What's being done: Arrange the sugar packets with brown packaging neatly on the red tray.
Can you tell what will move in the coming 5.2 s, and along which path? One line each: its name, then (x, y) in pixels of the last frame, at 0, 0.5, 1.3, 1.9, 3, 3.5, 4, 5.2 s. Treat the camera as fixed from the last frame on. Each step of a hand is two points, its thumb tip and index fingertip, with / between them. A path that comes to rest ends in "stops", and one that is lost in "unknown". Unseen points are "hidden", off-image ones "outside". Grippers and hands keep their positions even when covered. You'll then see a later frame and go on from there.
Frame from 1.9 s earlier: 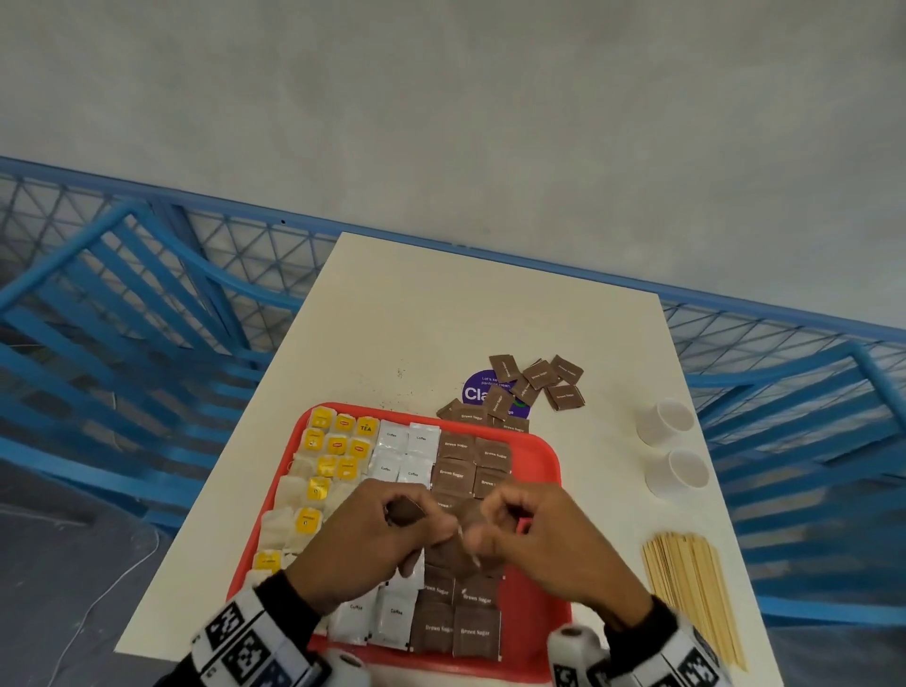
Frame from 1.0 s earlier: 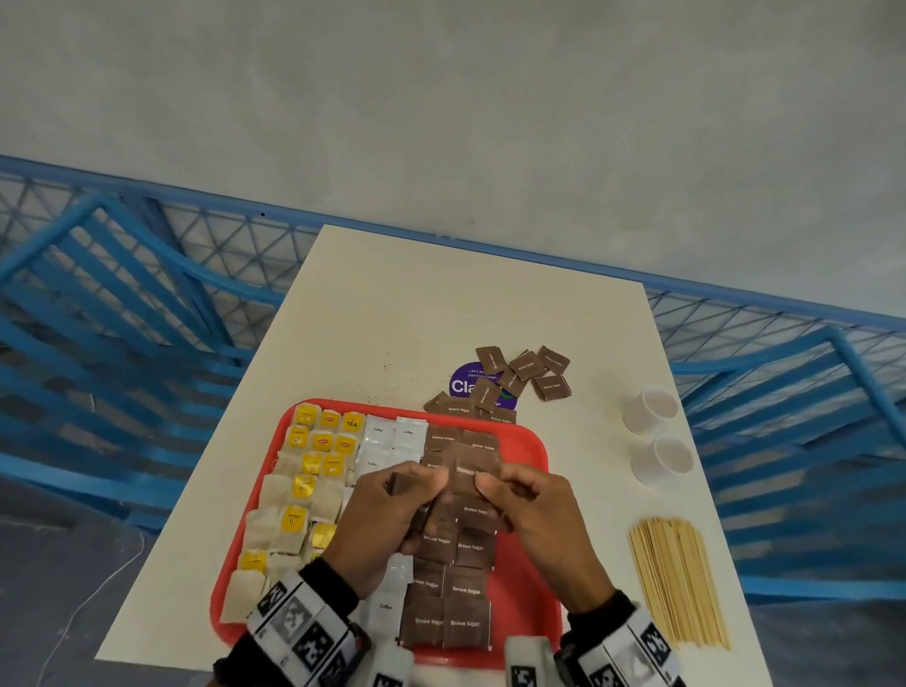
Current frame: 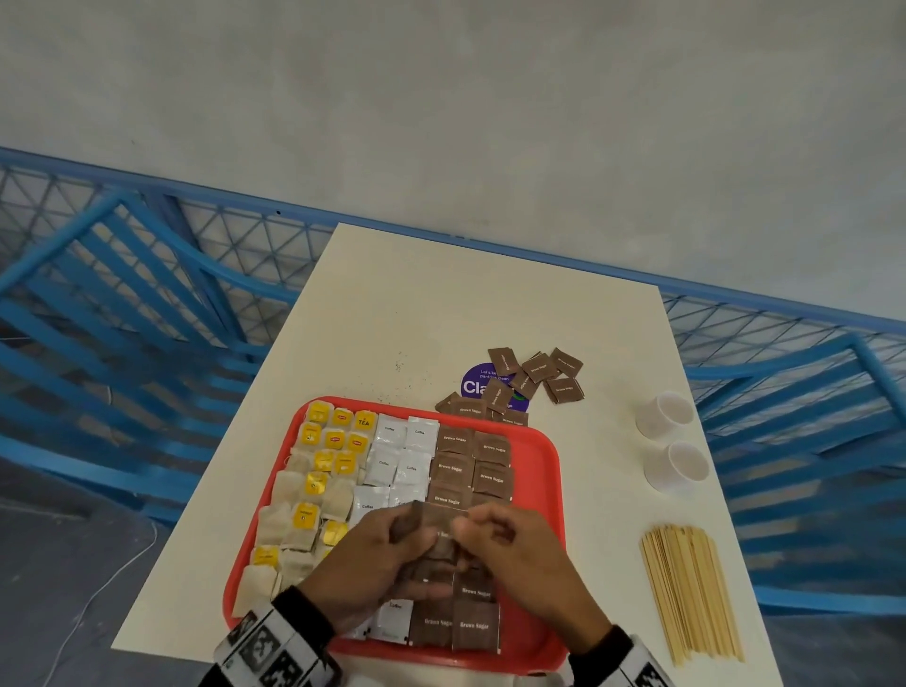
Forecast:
brown sugar packet: (439, 533) (448, 525) (452, 499) (448, 514) (444, 568) (447, 560) stops
brown sugar packet: hidden hidden hidden hidden (376, 568) (437, 513) (454, 515) (487, 560)
left hand: (439, 530)/(459, 521) (434, 496)/(423, 532) (460, 499)/(465, 491) (439, 502)/(433, 525) (379, 520)/(417, 535) (425, 498)/(423, 527) (455, 524)/(437, 556) (421, 501)/(403, 531)
right hand: (450, 525)/(459, 545) (465, 500)/(471, 541) (449, 517)/(440, 492) (466, 494)/(476, 499) (445, 543)/(464, 560) (447, 513)/(453, 535) (479, 488)/(473, 509) (509, 556)/(528, 571)

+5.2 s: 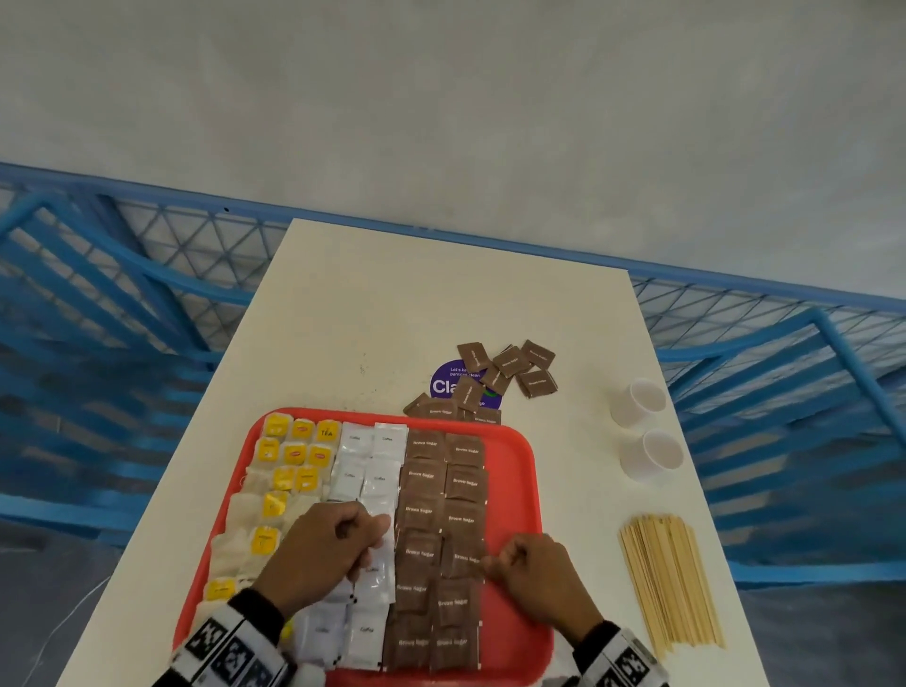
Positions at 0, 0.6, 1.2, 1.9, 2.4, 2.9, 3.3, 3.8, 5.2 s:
bunch of brown sugar packets: hidden (507, 357) (501, 355) (391, 470) (368, 472) (363, 474) (359, 488) (353, 487) (395, 449)
left hand: (387, 516)/(368, 551) (371, 445)/(360, 476) (403, 425)/(395, 453) (392, 442)/(417, 452) (381, 471)/(396, 471) (375, 473)/(389, 475) (372, 487)/(386, 483) (363, 480)/(378, 478) (381, 419)/(405, 412)
right hand: (485, 563)/(506, 578) (482, 373)/(513, 337) (505, 360)/(499, 346) (430, 398)/(419, 396) (432, 392)/(440, 378) (434, 403)/(441, 395) (448, 434)/(444, 435) (431, 412)/(434, 387) (400, 430)/(426, 415)

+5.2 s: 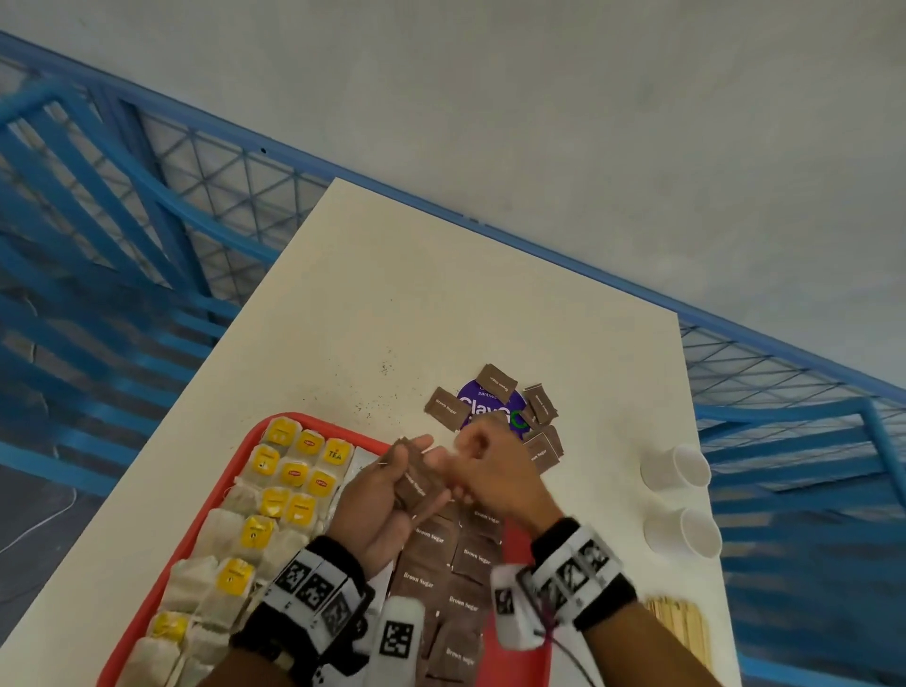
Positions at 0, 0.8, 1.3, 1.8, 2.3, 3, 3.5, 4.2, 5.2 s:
bunch of brown sugar packets: (415, 482) (396, 527) (402, 548) (455, 633) (429, 686) (431, 672) (403, 668) (379, 649) (362, 673)
left hand: (406, 444)/(432, 439) (399, 488)/(418, 497) (415, 506)/(433, 503) (499, 579)/(522, 607) (461, 577)/(482, 673) (462, 633)/(469, 638) (421, 589)/(459, 633) (453, 667)/(435, 629) outside
right hand: (426, 462)/(456, 448) (520, 453)/(527, 441) (568, 455)/(575, 456) (493, 623)/(493, 614) (479, 672)/(450, 666) (468, 618)/(479, 593) (456, 674)/(466, 652) (459, 647)/(462, 648) (482, 649)/(471, 677)

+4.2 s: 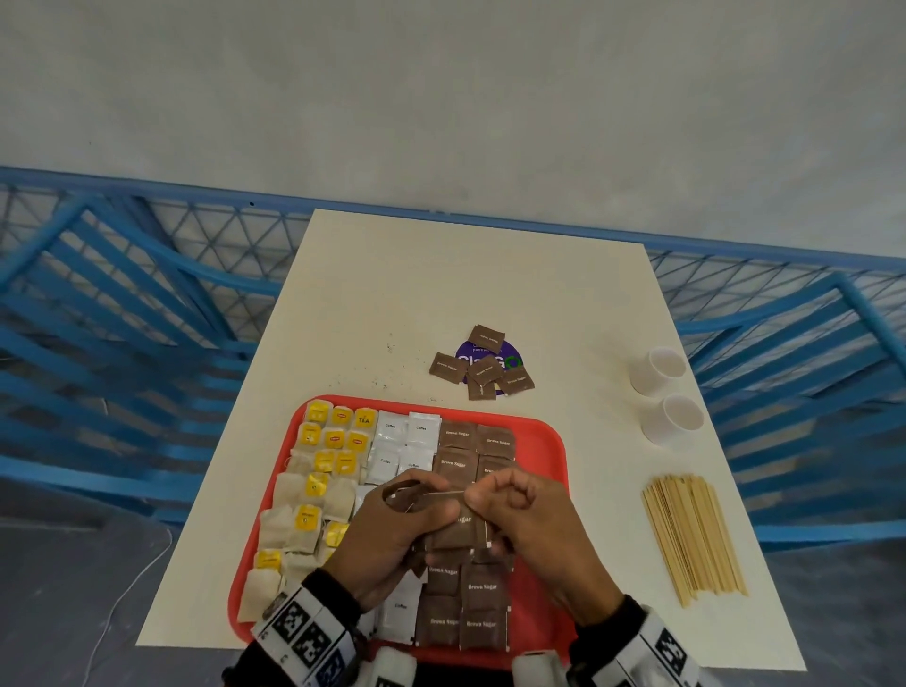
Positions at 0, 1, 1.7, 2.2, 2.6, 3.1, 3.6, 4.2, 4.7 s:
bunch of brown sugar packets: (411, 510) (404, 533) (407, 522) (395, 533) (385, 535) (386, 513) (399, 502) (403, 513) (387, 528)
brown sugar packet: (453, 521) (469, 529) (464, 515) (491, 466) (461, 433) stops
brown sugar packet: hidden hidden hidden hidden hidden hidden (456, 510) (459, 516) (505, 444)
left hand: (464, 508)/(451, 495) (450, 535)/(438, 549) (449, 518)/(436, 532) (431, 513)/(422, 527) (416, 514)/(409, 526) (412, 491)/(422, 487) (442, 485)/(438, 503) (449, 492)/(441, 512) (420, 489)/(425, 513)
right hand: (468, 498)/(473, 502) (488, 501)/(484, 521) (470, 531)/(481, 534) (502, 467)/(508, 484) (469, 429)/(482, 436) (416, 484)/(431, 503) (475, 485)/(474, 515) (471, 546)/(478, 537) (518, 444)/(517, 448)

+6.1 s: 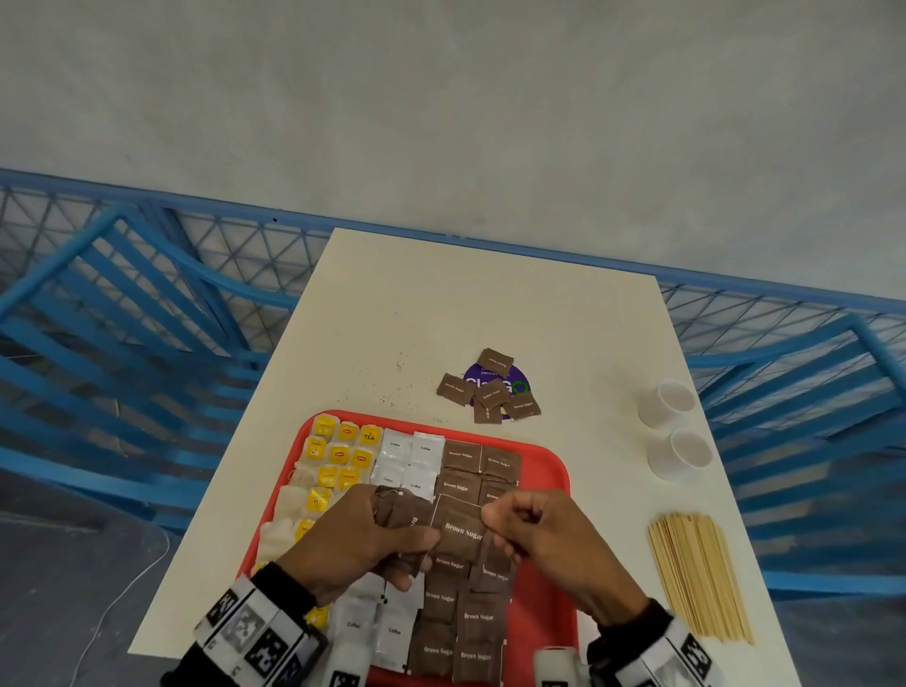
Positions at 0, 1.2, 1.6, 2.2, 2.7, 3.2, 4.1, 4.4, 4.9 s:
bunch of brown sugar packets: (401, 521) (371, 550) (388, 538) (402, 528) (400, 542) (390, 547) (409, 532) (413, 543) (394, 572)
brown sugar packet: (460, 528) (458, 487) stops
brown sugar packet: hidden hidden (423, 536) (449, 527) (462, 550) (503, 502) hidden hidden (493, 497)
brown sugar packet: hidden hidden hidden hidden hidden hidden (462, 559) (466, 570) (447, 570)
left hand: (438, 536)/(443, 525) (400, 535)/(407, 535) (429, 551)/(441, 529) (442, 547)/(441, 531) (438, 543)/(434, 559) (424, 523)/(428, 543) (452, 545)/(437, 552) (451, 552)/(442, 563) (434, 565)/(425, 579)
right hand: (478, 510)/(486, 534) (470, 492)/(474, 502) (428, 512)/(433, 521) (464, 473)/(463, 479) (473, 529)/(479, 552) (518, 496)/(526, 522) (446, 521)/(450, 531) (441, 522)/(460, 536) (455, 561)/(459, 581)

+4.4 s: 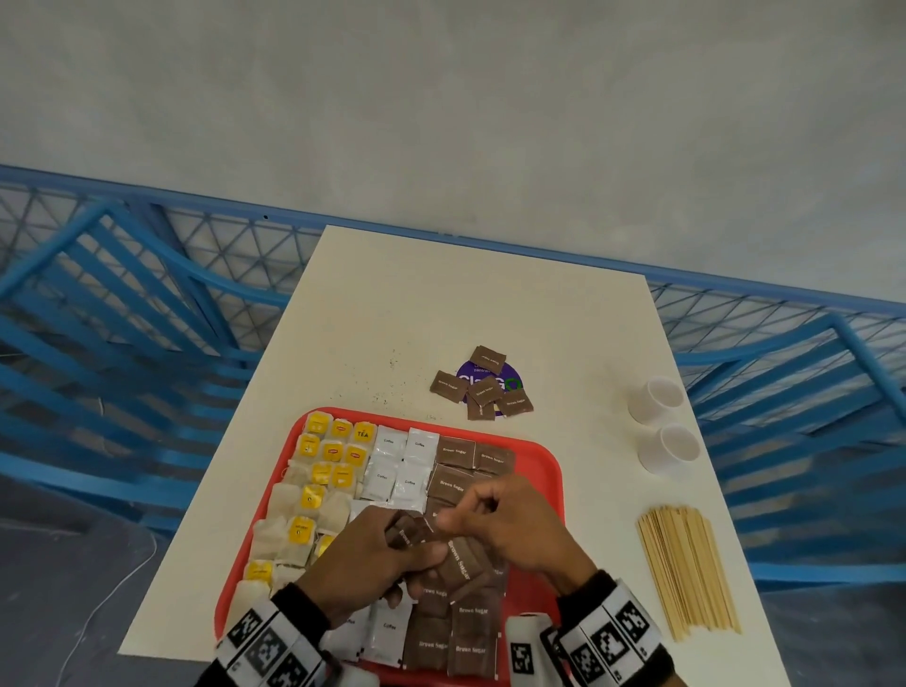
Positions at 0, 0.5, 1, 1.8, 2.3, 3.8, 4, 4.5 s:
bunch of brown sugar packets: (409, 537) (390, 566) (370, 516) (410, 495) (410, 517) (396, 498) (390, 501) (403, 518)
brown sugar packet: (462, 562) (442, 564) (447, 520) (446, 519) (448, 518) hidden hidden hidden
left hand: (447, 545)/(438, 556) (430, 559)/(421, 573) (380, 525)/(400, 518) (415, 504)/(432, 494) (410, 517)/(430, 511) (438, 488)/(431, 510) (437, 488)/(414, 511) (439, 487)/(428, 524)
right hand: (437, 516)/(456, 529) (450, 555)/(454, 575) (459, 515)/(475, 537) (516, 494)/(516, 508) (472, 527)/(479, 545) (460, 520)/(477, 543) (458, 534)/(492, 551) (478, 500)/(471, 517)

